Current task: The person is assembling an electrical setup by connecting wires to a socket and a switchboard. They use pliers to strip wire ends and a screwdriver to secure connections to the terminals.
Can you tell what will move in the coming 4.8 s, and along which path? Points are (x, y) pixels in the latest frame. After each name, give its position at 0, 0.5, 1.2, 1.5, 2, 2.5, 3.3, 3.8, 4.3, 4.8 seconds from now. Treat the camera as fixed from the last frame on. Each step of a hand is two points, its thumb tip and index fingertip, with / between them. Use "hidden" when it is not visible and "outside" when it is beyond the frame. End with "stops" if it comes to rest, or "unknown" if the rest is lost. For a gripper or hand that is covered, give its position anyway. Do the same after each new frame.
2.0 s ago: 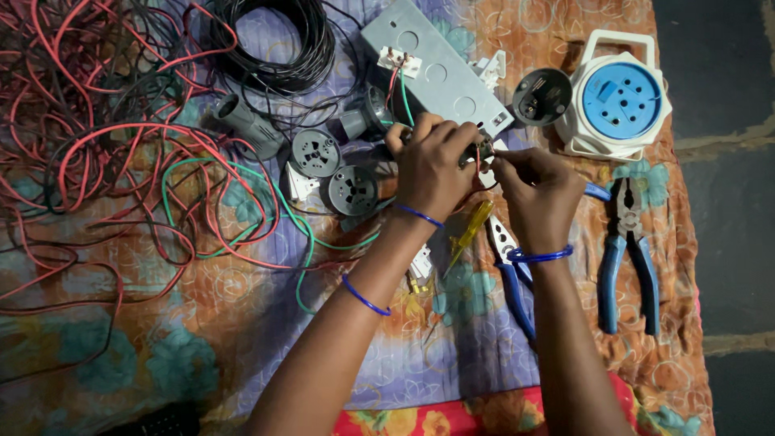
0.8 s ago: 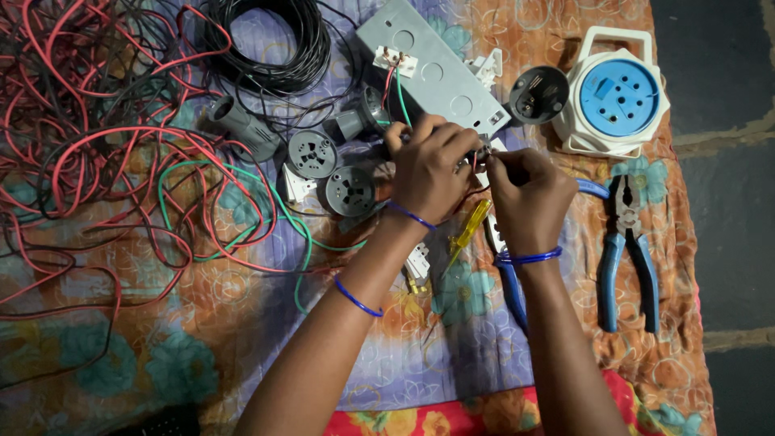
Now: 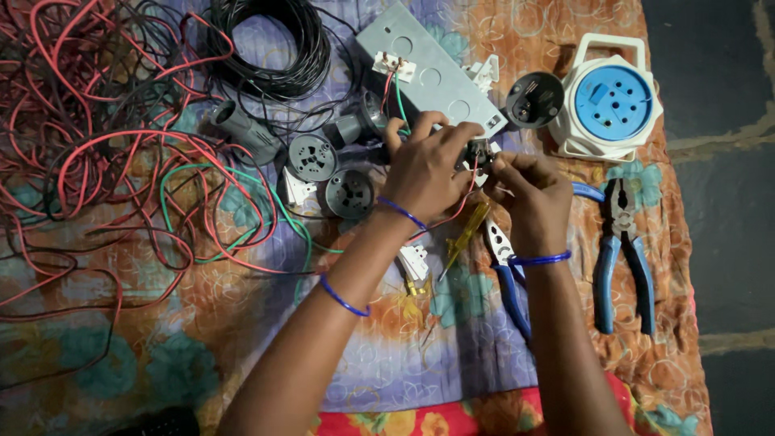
black plug insert with terminals: (478, 153) (483, 152) (479, 151) (482, 150) (481, 150) (484, 149) (480, 142) (496, 149) (485, 153) (455, 137)
red and black twin wire: (471, 187) (473, 186) (470, 185) (469, 183) (470, 184) (470, 182) (474, 184) (489, 183) (479, 180) (451, 172)
left hand: (469, 175)/(477, 134) (470, 174)/(474, 142) (469, 169)/(480, 140) (467, 171)/(481, 139) (452, 158)/(467, 122) (471, 158)/(482, 131) (470, 158)/(491, 123) (313, 122)/(307, 103) (257, 270)/(260, 261) (453, 138)/(478, 110)
right hand: (503, 165)/(502, 162) (504, 163)/(519, 167) (500, 157)/(528, 171) (501, 162)/(517, 168) (502, 172)/(513, 164) (493, 174)/(505, 165) (488, 167)/(491, 157) (502, 165)/(505, 157) (492, 161)/(497, 151) (464, 151)/(465, 140)

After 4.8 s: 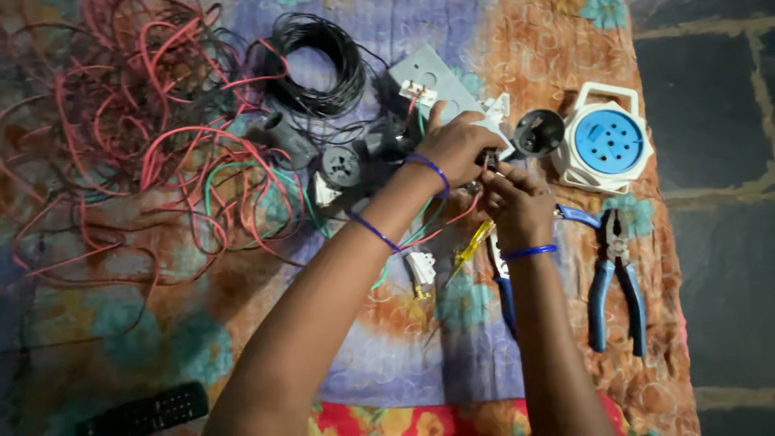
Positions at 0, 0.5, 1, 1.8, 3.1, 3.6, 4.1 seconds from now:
black plug insert with terminals: (489, 156) (470, 130) (499, 153) stops
black plug cover: (429, 178) (429, 178) (429, 178) (429, 147) (470, 147) (470, 144) (488, 146)
red and black twin wire: (480, 194) (462, 203) (554, 204) (486, 216) (477, 211) (479, 216) (484, 216)
left hand: (482, 165)/(505, 143) (469, 151)/(481, 127) (445, 89)/(435, 79) (419, 136)/(426, 142) (467, 132)/(469, 141) (478, 138)/(479, 136) (485, 152)/(485, 122)
right hand: (492, 176)/(493, 168) (478, 183)/(479, 171) (590, 176)/(601, 167) (506, 198)/(521, 180) (487, 182)/(491, 172) (491, 183)/(495, 170) (499, 183)/(504, 178)

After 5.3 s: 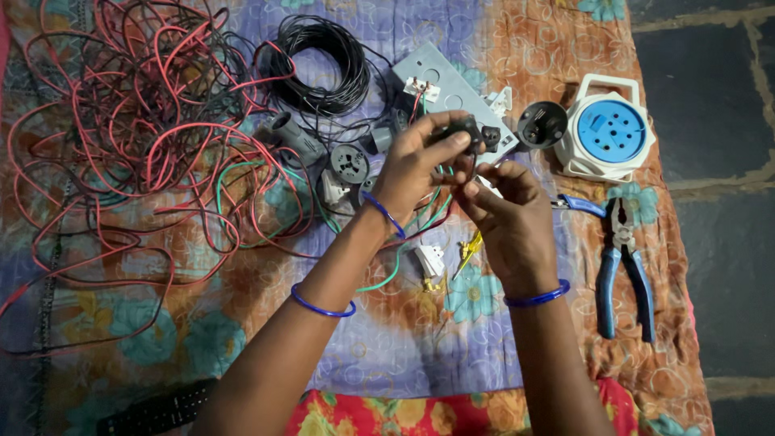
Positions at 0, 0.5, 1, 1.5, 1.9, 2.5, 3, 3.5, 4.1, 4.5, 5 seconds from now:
black plug cover: (463, 133) (475, 149) (469, 177) (462, 172) (432, 195) (393, 226) (365, 248) stops
red and black twin wire: (453, 199) (455, 191) (483, 169) (484, 168) (481, 176) (473, 178) (476, 166) (479, 158) (483, 156) stops
left hand: (460, 139)/(467, 123) (470, 164)/(486, 138) (459, 191)/(477, 137) (481, 188)/(473, 155) (463, 228)/(456, 196) (476, 175)/(480, 175) (480, 159)/(475, 166) (481, 153)/(478, 159) (484, 157)/(479, 158) (484, 157)/(478, 153) (485, 158)/(484, 159)
right hand: (480, 186)/(497, 170) (479, 180)/(499, 174) (475, 160)/(481, 155) (497, 151)/(490, 155) (516, 149)/(507, 157) (492, 172)/(490, 165) (504, 164)/(504, 160) (504, 155)/(510, 154) (501, 140)/(515, 124) (495, 132)/(504, 136) (510, 140)/(500, 135)

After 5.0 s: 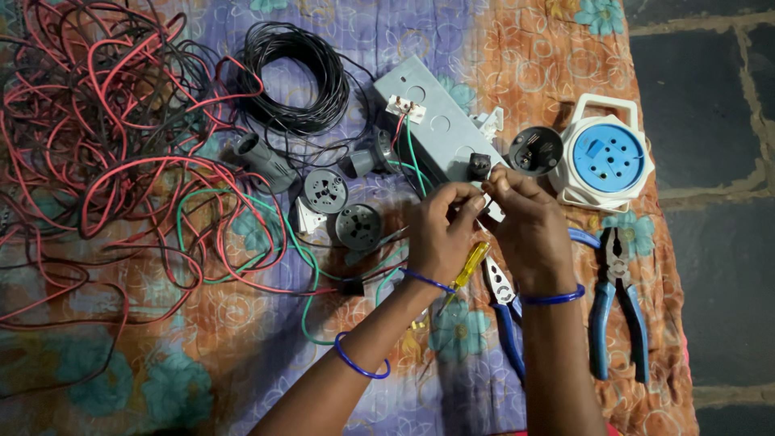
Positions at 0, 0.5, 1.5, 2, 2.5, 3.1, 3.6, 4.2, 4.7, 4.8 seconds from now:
red and black twin wire: (481, 194) (470, 198) (441, 179) (453, 180) (456, 180) (456, 184) (461, 181) (462, 184) stops
left hand: (479, 200)/(477, 200) (468, 198)/(465, 197) (437, 180)/(437, 179) (447, 182)/(446, 182) (449, 184)/(445, 182) stops
right hand: (506, 181)/(495, 174) (536, 196)/(528, 167) (585, 218)/(588, 197) (576, 183)/(582, 166) (467, 178)/(472, 168) (480, 173)/(483, 178) (487, 179)/(479, 176) (490, 181)/(483, 174) (498, 180)/(488, 179) (501, 180)/(488, 179)

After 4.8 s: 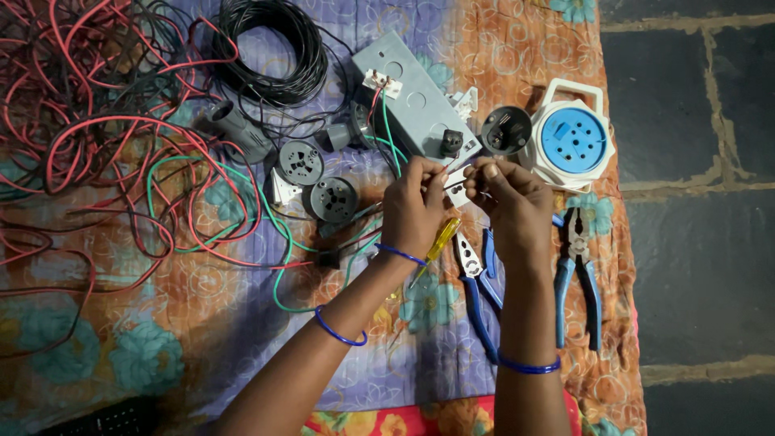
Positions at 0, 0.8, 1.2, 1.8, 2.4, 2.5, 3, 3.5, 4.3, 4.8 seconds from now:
red and black twin wire: (454, 172) (450, 175) (448, 166) (451, 159) (454, 162) (455, 164) (467, 168) (469, 164) stops
left hand: (443, 174)/(436, 170) (444, 175)/(435, 173) (448, 167)/(439, 171) (452, 158)/(445, 163) (453, 164)/(444, 166) (452, 166)/(445, 169) (464, 175)/(457, 179) (469, 168)/(460, 173) (470, 172)/(463, 177) (471, 166)/(463, 167)
right hand: (493, 166)/(480, 164) (482, 170)/(473, 170) (478, 149)/(473, 124) (478, 154)/(469, 129) (483, 151)/(486, 124) (495, 156)/(500, 143) (479, 162)/(480, 163) (492, 157)/(480, 152) (491, 161)/(484, 159) (488, 161)/(483, 155)

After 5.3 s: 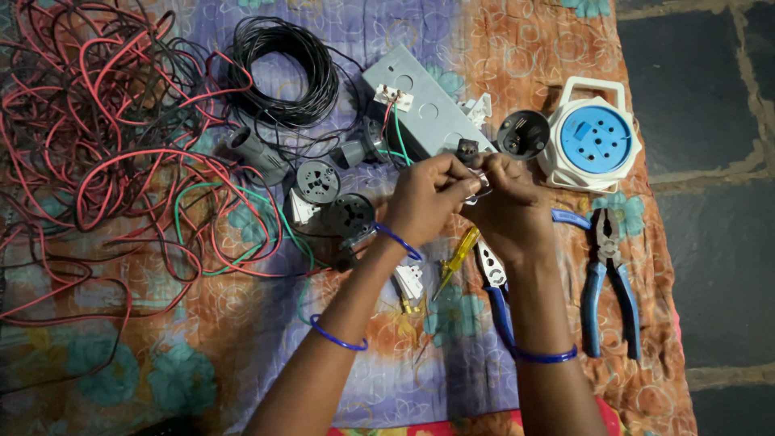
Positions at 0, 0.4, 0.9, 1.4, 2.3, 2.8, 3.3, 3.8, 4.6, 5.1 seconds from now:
black plug insert with terminals: (466, 150) (466, 150) (466, 150) (466, 150) (467, 148) (467, 148) (466, 148) (467, 150) (459, 167) (459, 167)
red and black twin wire: (480, 179) (470, 174) (476, 172) (476, 168) (456, 168) (455, 166) (454, 166) (461, 172) (437, 164) (425, 166)
left hand: (478, 182)/(471, 180) (468, 177)/(460, 183) (472, 179)/(466, 180) (474, 172)/(464, 174) (456, 170)/(450, 176) (455, 167)/(452, 171) (454, 165)/(449, 171) (462, 177)/(455, 185) (437, 167)/(425, 170) (425, 166)/(412, 168)
right hand: (505, 165)/(491, 159) (480, 171)/(491, 169) (489, 171)/(494, 162) (507, 160)/(490, 156) (474, 159)/(472, 128) (474, 157)/(467, 132) (473, 158)/(466, 132) (474, 171)/(469, 154) (487, 246)/(526, 226) (495, 309)/(503, 278)

